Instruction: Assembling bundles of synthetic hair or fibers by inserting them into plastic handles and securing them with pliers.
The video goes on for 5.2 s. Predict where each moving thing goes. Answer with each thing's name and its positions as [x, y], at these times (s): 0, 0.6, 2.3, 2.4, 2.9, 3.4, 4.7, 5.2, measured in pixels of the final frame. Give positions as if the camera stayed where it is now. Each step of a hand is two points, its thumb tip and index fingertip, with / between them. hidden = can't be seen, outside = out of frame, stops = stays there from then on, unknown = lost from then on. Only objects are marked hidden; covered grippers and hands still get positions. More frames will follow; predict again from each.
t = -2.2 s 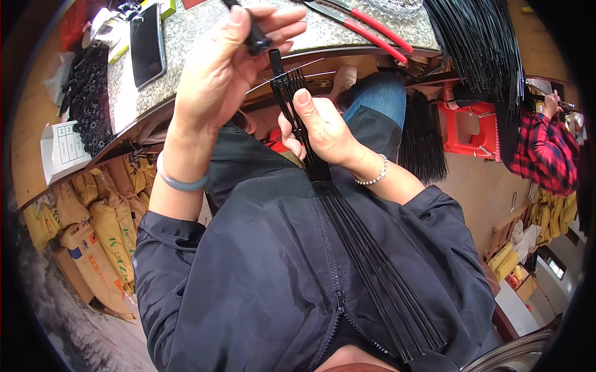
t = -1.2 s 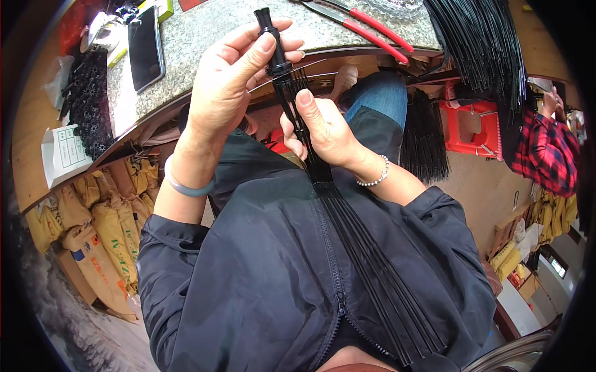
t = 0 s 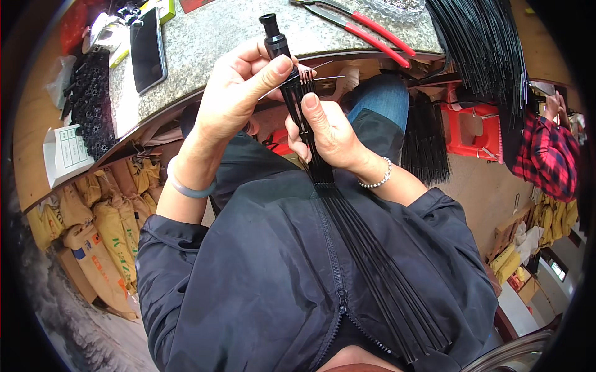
bundle of black umbrella ribs: [324, 182] [324, 184] [324, 185] [324, 185] [325, 184] [326, 183] [324, 185] [344, 225]
black plastic tubular runner: [277, 46] [275, 49] [274, 49] [274, 51] [273, 50] [274, 50] [286, 55] [329, 150]
left hand: [285, 61]/[291, 61] [280, 60]/[289, 62] [278, 59]/[287, 64] [277, 61]/[286, 65] [277, 62]/[285, 65] [278, 63]/[293, 63] [293, 103]/[304, 65] [305, 172]/[319, 133]
right hand: [314, 89]/[293, 139] [314, 92]/[291, 139] [298, 103]/[293, 143] [299, 103]/[293, 142] [312, 98]/[292, 143] [314, 89]/[293, 144] [323, 91]/[299, 145] [337, 162]/[299, 163]

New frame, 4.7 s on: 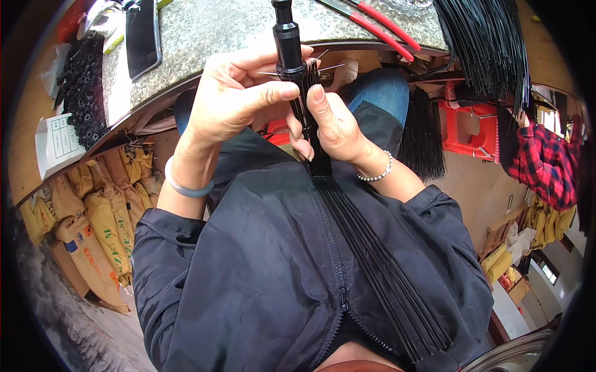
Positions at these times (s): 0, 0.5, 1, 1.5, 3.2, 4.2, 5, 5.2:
bundle of black umbrella ribs: [322, 177] [343, 220] [301, 71] [290, 84] [273, 86] [271, 86] [275, 86] [277, 87]
black plastic tubular runner: [288, 40] [332, 141] outside outside [258, 1] outside [245, 6] [249, 7]
left hand: [293, 90]/[306, 52] [305, 163]/[320, 122] [239, 14]/[297, 7] [283, 63]/outside [264, 37]/[265, 15] [272, 29]/[264, 7] [268, 42]/[253, 10] [266, 47]/[258, 14]
right hand: [325, 79]/[297, 135] [338, 154]/[297, 154] [293, 60]/[274, 75] [300, 43]/[276, 65] [277, 57]/[272, 50] [275, 55]/[272, 44] [283, 60]/[280, 51] [284, 58]/[277, 57]

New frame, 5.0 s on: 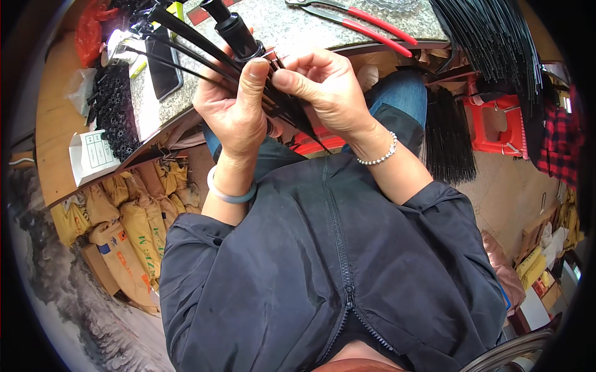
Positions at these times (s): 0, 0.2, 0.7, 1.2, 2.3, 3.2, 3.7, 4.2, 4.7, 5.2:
bundle of black umbrella ribs: [274, 98] [275, 99] [271, 99] [270, 95] [248, 87] [244, 97] [241, 101] [230, 93] [248, 85] [250, 92]
black plastic tubular runner: [236, 33] [239, 34] [234, 36] [234, 41] [198, 32] [199, 46] [186, 53] [176, 45] [207, 27] [216, 36]
red-handled pliers: [349, 17] [349, 17] [349, 17] [349, 17] [349, 17] [349, 17] [349, 17] [362, 20] [352, 60] [332, 106]
left hand: [259, 62]/[245, 36] [257, 66]/[248, 38] [250, 67]/[245, 42] [246, 77]/[248, 46] [170, 88]/[230, 11] [268, 41]/[273, 28] [254, 47]/[262, 29] [238, 38]/[243, 25] [261, 34]/[263, 22] [274, 41]/[278, 27]
right hand: [277, 75]/[275, 66] [278, 73]/[274, 72] [274, 79]/[270, 72] [278, 80]/[275, 70] [255, 127]/[263, 114] [263, 86]/[268, 74] [304, 53]/[311, 57] [383, 53]/[381, 39] [399, 95]/[385, 60] [373, 176]/[356, 130]

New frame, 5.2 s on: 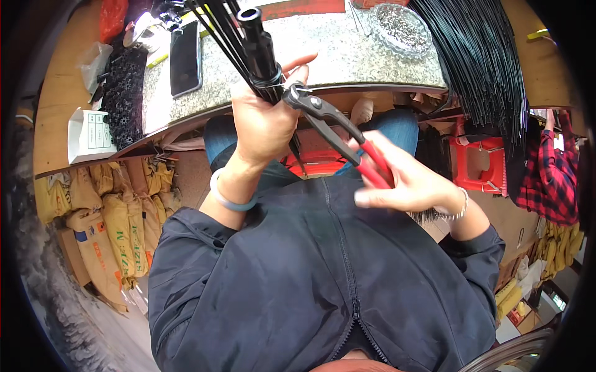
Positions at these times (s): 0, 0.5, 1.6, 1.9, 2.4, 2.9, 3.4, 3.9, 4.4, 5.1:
bundle of black umbrella ribs: [277, 110] [282, 111] [281, 104] [275, 101] [303, 114] [306, 115] [275, 110] [277, 120] [278, 121] [284, 119]
black plastic tubular runner: [259, 50] [270, 55] [280, 48] [247, 38] [292, 49] [289, 55] [257, 44] [251, 55] [258, 58] [275, 59]
red-handled pliers: [343, 136] [358, 129] [370, 115] [387, 81] [349, 58] [375, 65] [374, 98] [356, 159] [351, 141] [352, 139]
left hand: [310, 70]/[314, 57] [316, 77]/[323, 62] [315, 74]/[318, 59] [307, 67]/[309, 51] [331, 92]/[344, 72] [334, 82]/[345, 73] [296, 69]/[307, 64] [309, 74]/[314, 48] [306, 79]/[315, 56] [316, 80]/[325, 60]
right hand: [371, 200]/[360, 159] [377, 171]/[373, 137] [386, 141]/[405, 138] [375, 132]/[380, 121] [309, 103]/[319, 84] [325, 102]/[339, 83] [399, 127]/[405, 110] [387, 238]/[368, 192] [372, 203]/[362, 154] [367, 178]/[360, 123]

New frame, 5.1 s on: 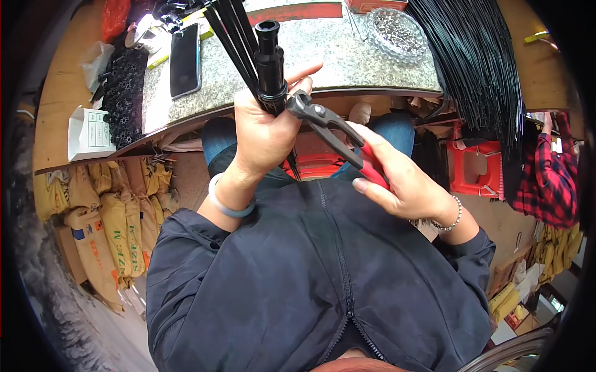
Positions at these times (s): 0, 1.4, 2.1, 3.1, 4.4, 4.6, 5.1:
bundle of black umbrella ribs: [278, 121] [277, 109] [299, 121] [295, 118] [277, 105] [277, 104] [228, 82]
black plastic tubular runner: [270, 63] [259, 59] [286, 65] [281, 63] [255, 46] [270, 50] [182, 50]
red-handled pliers: [345, 141] [388, 24] [418, 96] [335, 169] [346, 114] [357, 114] [356, 64]
left hand: [309, 83]/[319, 64] [306, 74]/[315, 55] [338, 90]/[341, 89] [331, 92]/[332, 68] [309, 62]/[318, 52] [312, 64]/[318, 54] [250, 44]/[260, 23]
right hand: [360, 180]/[353, 125] [411, 36]/[409, 30] [350, 92]/[347, 93] [305, 98]/[317, 85] [363, 141]/[351, 136] [373, 140]/[381, 142] [365, 87]/[370, 64]

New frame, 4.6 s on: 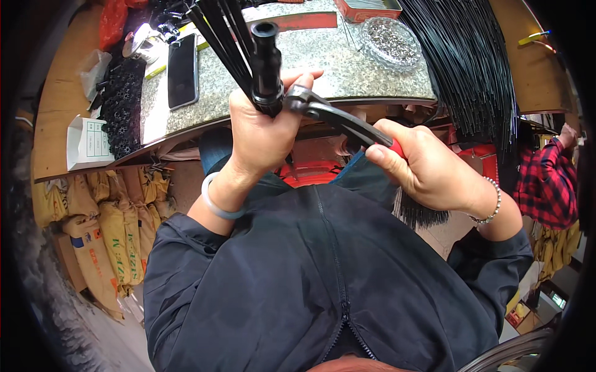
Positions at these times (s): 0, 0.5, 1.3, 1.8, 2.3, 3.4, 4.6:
bundle of black umbrella ribs: [274, 119] [225, 98] [438, 216] [335, 135] [332, 140] [332, 132] [324, 132]
black plastic tubular runner: [266, 65] [179, 65] [326, 171] [330, 160] hidden hidden hidden
red-handled pliers: [352, 127] [350, 75] [343, 73] stops
left hand: [307, 79]/[313, 68] [246, 60]/[255, 38] [245, 136]/[283, 144] [328, 77]/[345, 49] [336, 102]/[344, 89] [134, 82]/[129, 81] [301, 31]/[332, 12]
right hand: [368, 153]/[375, 154] [359, 97]/[364, 74] [414, 231]/[408, 193] [303, 155]/[305, 148] [384, 79]/[351, 69] [360, 92]/[375, 80] [317, 110]/[317, 102]

